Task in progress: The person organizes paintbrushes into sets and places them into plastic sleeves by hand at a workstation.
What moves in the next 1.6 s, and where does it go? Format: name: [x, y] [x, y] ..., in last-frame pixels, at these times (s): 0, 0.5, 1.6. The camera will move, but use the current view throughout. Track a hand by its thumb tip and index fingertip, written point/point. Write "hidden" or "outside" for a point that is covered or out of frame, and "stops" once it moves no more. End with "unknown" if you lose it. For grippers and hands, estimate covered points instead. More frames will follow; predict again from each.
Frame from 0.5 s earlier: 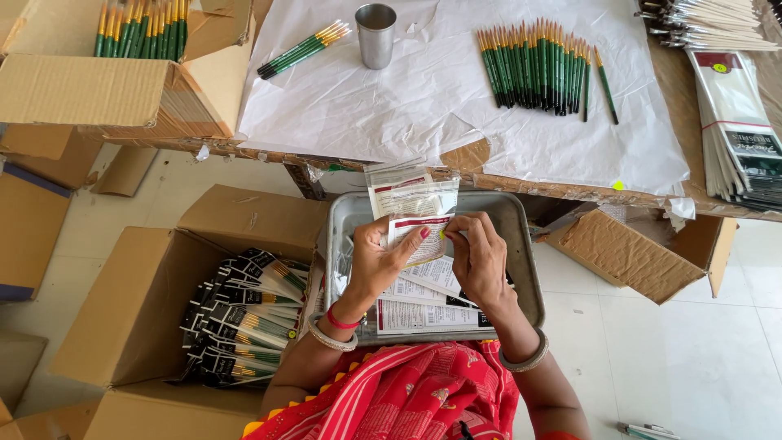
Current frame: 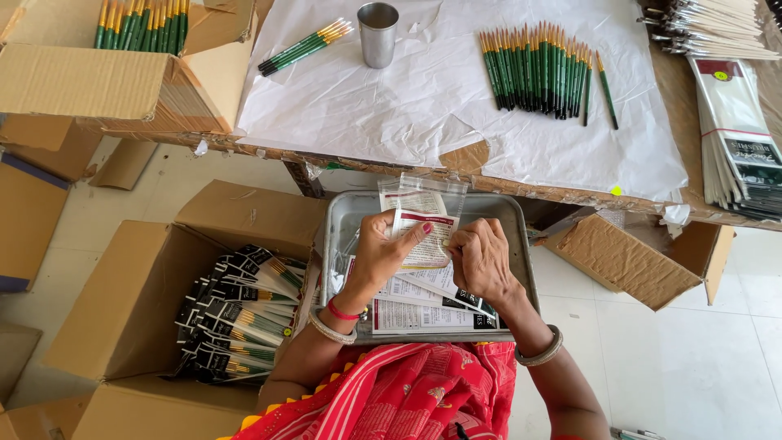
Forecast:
bunch of printed clear plastic sleeves: [422, 224] [399, 213] [415, 203]
small yellow sticker: [523, 233] [587, 231] [612, 195]
left hand: [429, 226]/[432, 221] [408, 218]/[409, 210] [421, 222]/[426, 212]
right hand: [453, 245]/[455, 241] [591, 241]/[589, 242] [418, 249]/[428, 228]

